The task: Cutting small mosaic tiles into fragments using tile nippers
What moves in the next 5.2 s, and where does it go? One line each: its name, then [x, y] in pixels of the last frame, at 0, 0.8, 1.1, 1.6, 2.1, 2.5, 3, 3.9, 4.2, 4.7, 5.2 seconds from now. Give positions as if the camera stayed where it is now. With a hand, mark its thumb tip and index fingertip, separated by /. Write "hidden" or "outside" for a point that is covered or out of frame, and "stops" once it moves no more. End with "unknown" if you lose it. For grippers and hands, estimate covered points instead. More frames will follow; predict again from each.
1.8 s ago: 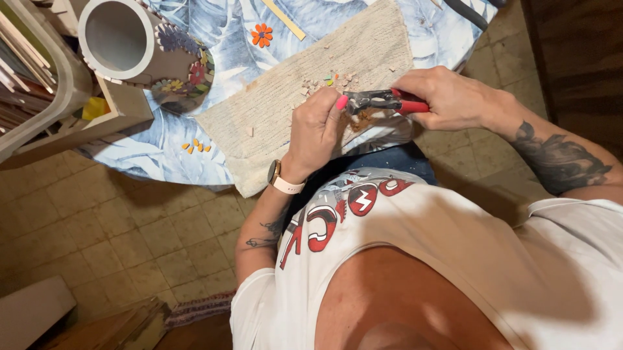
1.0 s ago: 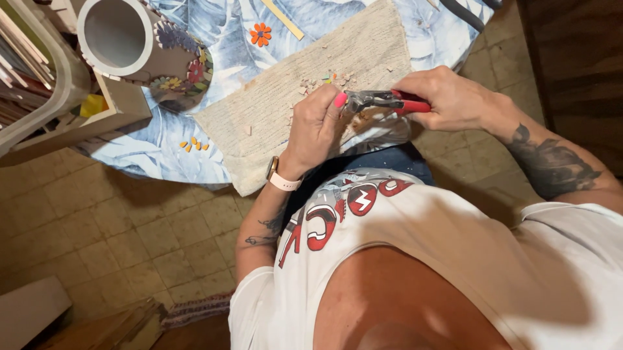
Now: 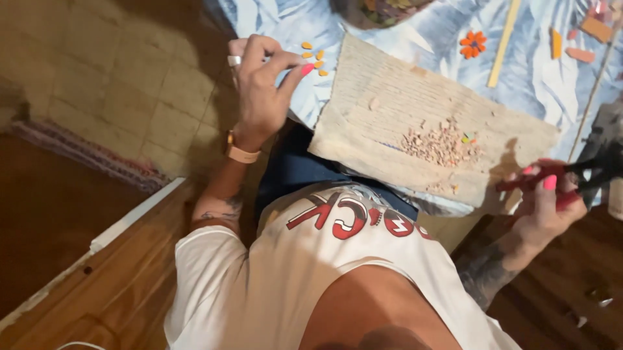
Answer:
red-handled tile nippers: [578, 181] [586, 193] [587, 192] [597, 182] [536, 181] [534, 196] [528, 196] [520, 199] [511, 197] [517, 191] [523, 194]
yellow petal-shaped tile fragment: [367, 107] [309, 64] stops
small yellow tile piece: hidden hidden hidden hidden [475, 180] [478, 189] [473, 189] [469, 193] [465, 194] [464, 187] [471, 194]
left hand: [309, 62]/[305, 64] [277, 57]/[282, 43] [383, 101]/[371, 95] [408, 108]/[390, 117] [489, 179]/[468, 182] [488, 192]/[473, 193] [479, 191]/[463, 196] [477, 195]/[452, 202] [479, 192]/[453, 201] [471, 184]/[450, 194] [481, 195]/[460, 197]
right hand: [545, 174]/[540, 165] [552, 178]/[571, 172] [548, 176]/[559, 170] [548, 177]/[561, 169] [459, 184]/[501, 173] [464, 187]/[500, 181] [463, 188]/[498, 183] [457, 192]/[487, 187] [448, 199]/[477, 193] [452, 189]/[486, 181] [458, 196]/[492, 183]

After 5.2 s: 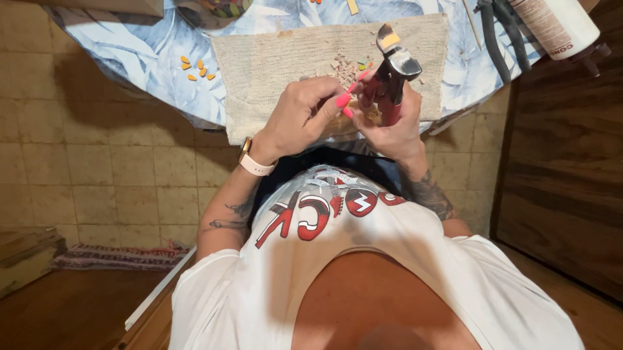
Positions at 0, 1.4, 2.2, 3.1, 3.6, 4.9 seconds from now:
red-handled tile nippers: [391, 75] [398, 110] [402, 108] [407, 104] [408, 107] [403, 111]
small yellow tile piece: [349, 99] [368, 92] [373, 86] [381, 84] [382, 89] [376, 95]
left hand: [345, 93]/[342, 108] [363, 93]/[363, 98] [367, 86]/[366, 99] [378, 83]/[371, 97] [379, 87]/[371, 101] [370, 97]/[367, 101]
right hand: [346, 109]/[361, 81] [417, 135]/[412, 105] [416, 136]/[414, 102] [423, 128]/[420, 100] [424, 131]/[419, 108] [418, 136]/[413, 107]

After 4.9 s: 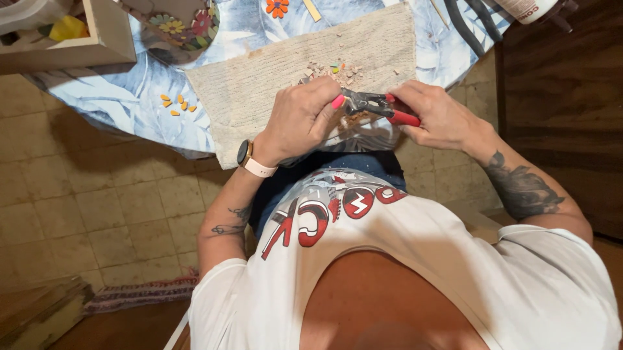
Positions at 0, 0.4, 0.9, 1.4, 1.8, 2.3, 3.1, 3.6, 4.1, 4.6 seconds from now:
small yellow tile piece: [346, 98] [346, 96] [350, 101] [348, 105] [346, 101] [346, 106] [342, 109] stops

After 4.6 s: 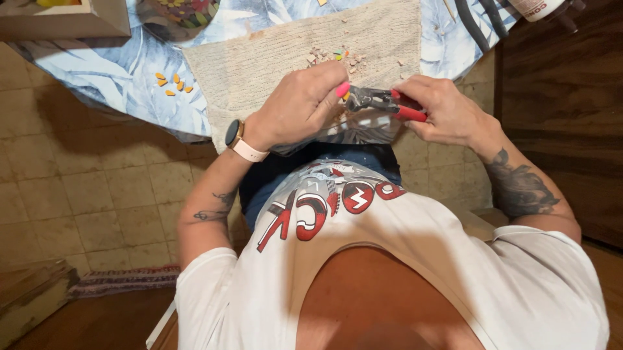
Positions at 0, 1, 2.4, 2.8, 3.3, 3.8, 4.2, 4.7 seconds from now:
small yellow tile piece: [347, 95] [351, 91] [351, 97] [349, 99] [353, 87] [354, 87] [356, 90] [363, 90]
left hand: [345, 85]/[334, 95] [349, 85]/[340, 95] [354, 86]/[336, 98] [352, 90]/[335, 99] [350, 83]/[344, 92] [349, 83]/[341, 98] [352, 85]/[342, 99] [359, 86]/[358, 96]
right hand: [412, 120]/[396, 97] [411, 118]/[396, 91] [412, 124]/[394, 96] [411, 126]/[394, 100] [411, 124]/[396, 98] [411, 123]/[398, 94] [411, 124]/[401, 95] [409, 124]/[405, 108]

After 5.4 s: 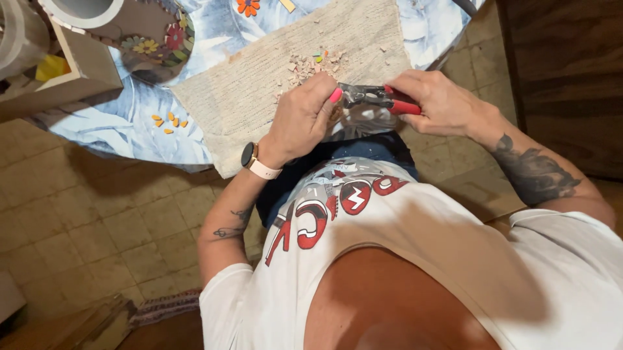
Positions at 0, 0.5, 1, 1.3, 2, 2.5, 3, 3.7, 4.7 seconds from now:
red-handled tile nippers: [379, 97] [377, 97] [378, 100] [377, 100] [375, 103] [378, 105] [379, 104] [355, 64] [345, 52]
small yellow tile piece: [340, 94] [340, 93] [343, 91] [343, 89] [344, 88] [345, 93] [345, 98] [316, 93] hidden
left hand: [338, 94]/[337, 99] [337, 92]/[338, 102] [341, 91]/[335, 106] [340, 89]/[334, 105] [338, 87]/[339, 101] [339, 92]/[341, 105] [341, 97]/[339, 110] [309, 94]/[316, 107] [299, 78]/[309, 73]
right hand: [400, 116]/[387, 92] [396, 115]/[387, 90] [405, 110]/[395, 103] [400, 110]/[393, 102] [386, 123]/[383, 100] [391, 122]/[384, 101] [397, 122]/[388, 103] [324, 98]/[325, 78] [313, 92]/[318, 66]

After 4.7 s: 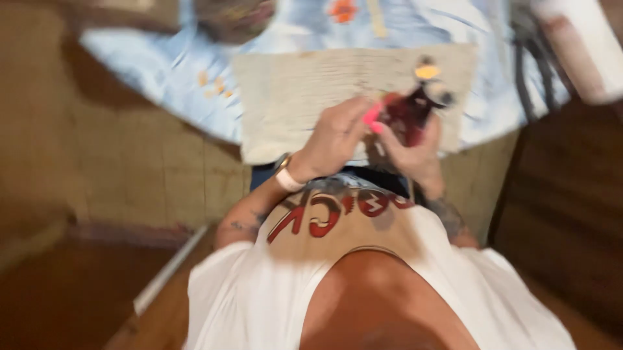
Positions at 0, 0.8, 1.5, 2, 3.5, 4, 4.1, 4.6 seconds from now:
red-handled tile nippers: [419, 105] [383, 122] [390, 121] [388, 129] [416, 133] [405, 141] stops
small yellow tile piece: hidden [330, 142] [335, 128] [348, 124] [353, 125] [370, 135] stops
left hand: [372, 115]/[381, 112] [323, 139]/[321, 154] [332, 128]/[329, 142] [343, 121]/[338, 133] [352, 127]/[350, 133] [368, 137]/[364, 143] stops
right hand: [370, 125]/[387, 104] [328, 149]/[349, 126] [385, 135]/[390, 118] [405, 152]/[399, 122] [422, 156]/[428, 130] [415, 163]/[414, 132] stops

